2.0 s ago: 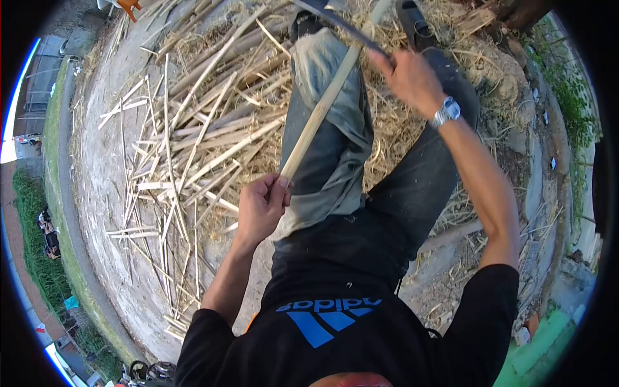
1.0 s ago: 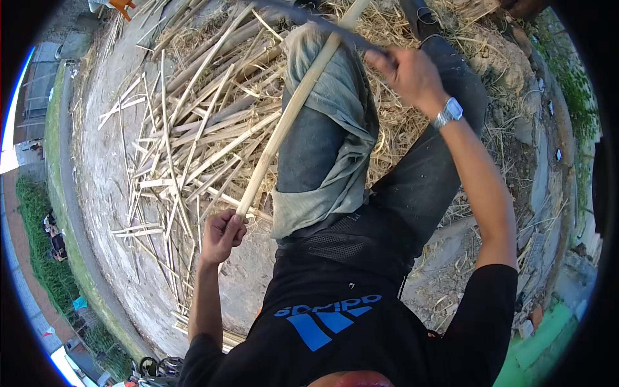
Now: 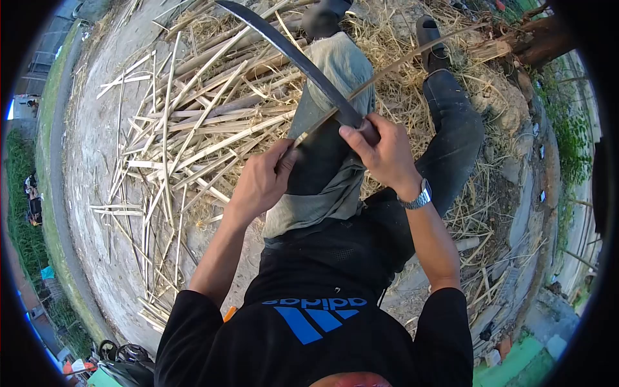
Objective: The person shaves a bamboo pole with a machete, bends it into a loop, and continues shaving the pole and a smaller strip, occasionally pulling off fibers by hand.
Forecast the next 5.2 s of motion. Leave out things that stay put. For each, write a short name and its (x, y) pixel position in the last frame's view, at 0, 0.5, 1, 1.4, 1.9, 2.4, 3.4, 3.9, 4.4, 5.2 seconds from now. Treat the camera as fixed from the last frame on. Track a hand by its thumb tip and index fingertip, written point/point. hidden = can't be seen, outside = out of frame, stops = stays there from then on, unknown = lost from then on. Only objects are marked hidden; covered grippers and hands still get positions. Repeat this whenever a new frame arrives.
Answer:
machete with brown handle: (308, 67) (287, 117) (294, 102) (295, 96) (292, 91) (315, 44) (391, 56) (443, 61) (503, 76) (377, 133)
long flexible bamboo strip: (363, 87) (320, 67) (343, 75) (342, 74) (343, 70) (338, 80) (317, 123) (323, 118) (352, 63) outside
left hand: (291, 151)/(289, 144) (287, 129)/(288, 153) (319, 110)/(321, 126) (320, 107)/(326, 120) (319, 107)/(325, 122) (317, 114)/(322, 129) (269, 192)/(272, 205) (239, 226)/(238, 233) (229, 143)/(225, 139) outside
right hand: (344, 128)/(366, 137) (334, 170)/(361, 169) (343, 136)/(375, 139) (344, 128)/(374, 132) (334, 123)/(365, 125) (354, 84)/(380, 93) (387, 72)/(405, 90) (449, 30)/(456, 62) (470, 128)/(468, 146) unknown

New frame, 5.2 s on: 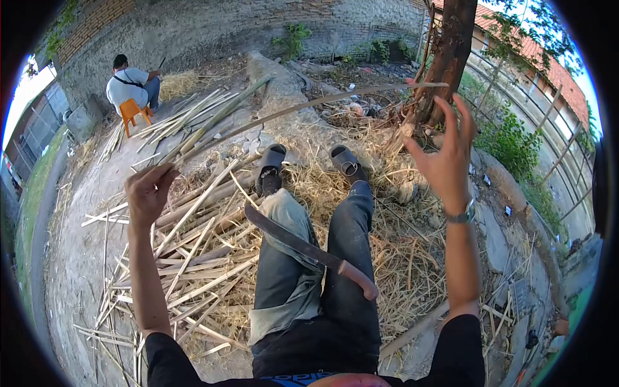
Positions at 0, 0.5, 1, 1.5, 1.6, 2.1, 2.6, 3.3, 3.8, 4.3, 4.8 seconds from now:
long flexible bamboo strip: (290, 109) (271, 175) (292, 161) (298, 148) (293, 117) (296, 100) (278, 91) outside outside outside outside
left hand: (172, 168)/(170, 162) (178, 181)/(172, 172) (160, 174)/(155, 175) (165, 181)/(160, 187) (177, 184)/(174, 194) (183, 191)/(182, 204) (183, 195)/(186, 206) (210, 165)/(216, 165) (233, 160)/(236, 153) (256, 161)/(256, 152) (277, 161)/(281, 153)
right hand: (412, 131)/(439, 101) (419, 169)/(423, 174) (457, 164)/(456, 171) (443, 180)/(440, 199) (442, 179)/(433, 200) (424, 185)/(408, 204) (412, 185)/(394, 202) (403, 167)/(378, 186) (386, 158)/(359, 176) (364, 157)/(341, 178) (351, 158)/(332, 179)

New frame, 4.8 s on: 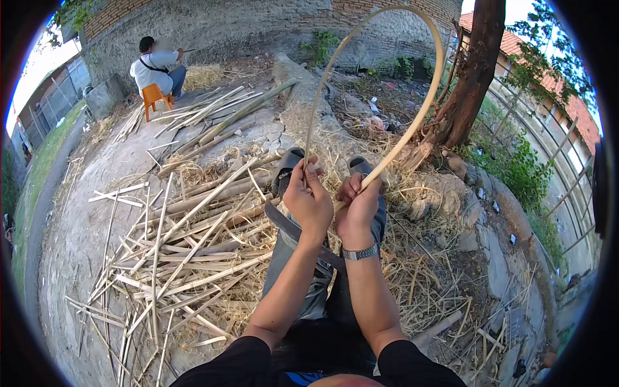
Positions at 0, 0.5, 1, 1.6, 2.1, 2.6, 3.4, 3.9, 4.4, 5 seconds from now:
long flexible bamboo strip: (395, 8) (388, 14) (384, 21) (320, 23) (320, 159) (314, 239) (326, 187) (332, 138) (322, 226) (322, 190)
left hand: (309, 163)/(313, 156) (313, 165)/(324, 172) (317, 169)/(328, 178) (248, 169)/(250, 174) (203, 218)/(198, 221) (195, 230)/(195, 231) (167, 164)/(163, 164) (200, 179)/(193, 189) (195, 218)/(178, 212) (237, 248)/(232, 256)
right hand: (377, 169)/(358, 187) (366, 164)/(350, 183) (360, 173)/(344, 186) (427, 175)/(404, 190) (417, 212)/(424, 208) (408, 215)/(410, 222) (453, 230)/(457, 226) (418, 226)/(417, 234) (431, 228)/(435, 226) (344, 276)/(350, 261)

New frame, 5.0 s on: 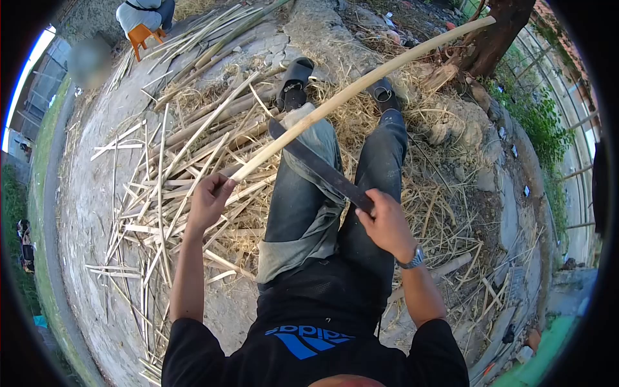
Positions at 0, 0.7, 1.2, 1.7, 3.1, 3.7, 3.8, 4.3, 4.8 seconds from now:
machete with brown handle: (334, 178) (410, 151) (408, 154) (384, 118) (396, 116) (421, 114) (405, 116) (393, 118) (387, 123)
long flexible bamboo strip: (334, 102) (317, 168) (284, 150) (289, 164) (298, 152) stops
left hand: (234, 178)/(229, 187) (192, 214)/(186, 220) (239, 200)/(236, 207) (250, 182)/(234, 191) (255, 174)/(242, 177) (251, 175)/(236, 177) (256, 175)/(241, 177) (264, 172)/(247, 176) (203, 192)/(199, 183)
right hand: (360, 209)/(368, 191) (405, 177)/(407, 175) (409, 176)/(404, 171) (383, 135)/(380, 148) (390, 123)/(389, 140) (419, 123)/(411, 137) (402, 126)/(396, 141) (388, 126)/(384, 143) (386, 137)/(386, 152)

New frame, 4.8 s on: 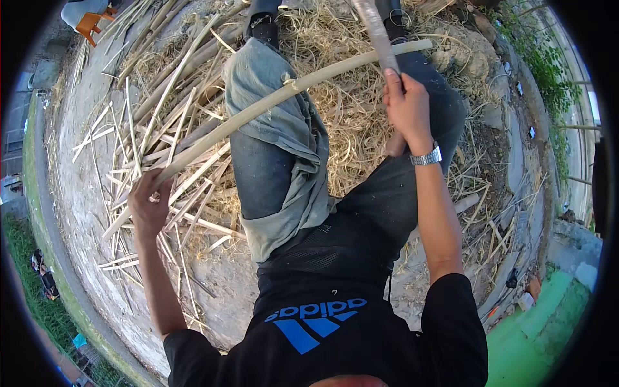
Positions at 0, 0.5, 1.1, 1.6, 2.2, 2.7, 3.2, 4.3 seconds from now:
machete with brown handle: (384, 50) (420, 45) (431, 58) (437, 57) (401, 51) (382, 52) (355, 58) (384, 69)
long flexible bamboo strip: (266, 103) (274, 103) (277, 109) (277, 109) (276, 109) (273, 108) (274, 104) (289, 99)
left hand: (166, 177)/(159, 168) (151, 187)/(150, 185) (150, 187)/(149, 183) (148, 182)/(149, 175) (174, 177)/(173, 174) (195, 159)/(190, 157) (202, 148)/(195, 147) (199, 140)/(198, 135)
right hand: (385, 69)/(386, 87) (418, 53)/(411, 73) (428, 72)/(417, 89) (436, 68)/(424, 85) (396, 73)/(385, 95) (380, 64)/(370, 89) (351, 76)/(354, 97) (384, 80)/(375, 104)

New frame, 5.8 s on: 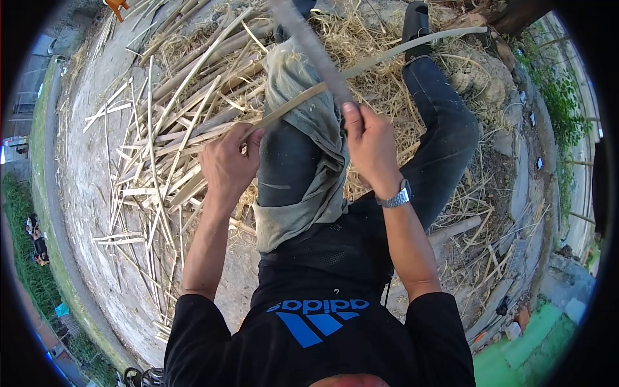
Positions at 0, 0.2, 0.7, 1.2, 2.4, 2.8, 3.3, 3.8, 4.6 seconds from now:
machete with brown handle: (326, 68) (299, 94) (334, 71) (329, 87) (335, 79) (331, 73) (324, 75) (419, 51) (369, 71)
long flexible bamboo strip: (314, 91) (314, 94) (317, 99) (320, 101) (319, 95) (316, 97) (301, 99) (333, 85) (325, 87)
left hand: (260, 128)/(252, 127) (265, 124)/(256, 124) (257, 129)/(251, 129) (264, 129)/(258, 125) (280, 120)/(267, 107) (265, 93)/(258, 92) (51, 210)/(45, 215) (224, 138)/(205, 144) (232, 132)/(217, 144)
right hand: (342, 106)/(349, 123) (326, 127)/(335, 141) (359, 103)/(359, 121) (350, 116)/(348, 142) (354, 121)/(349, 142) (336, 113)/(344, 121) (332, 116)/(342, 122) (421, 70)/(418, 87) (368, 87)/(374, 110)

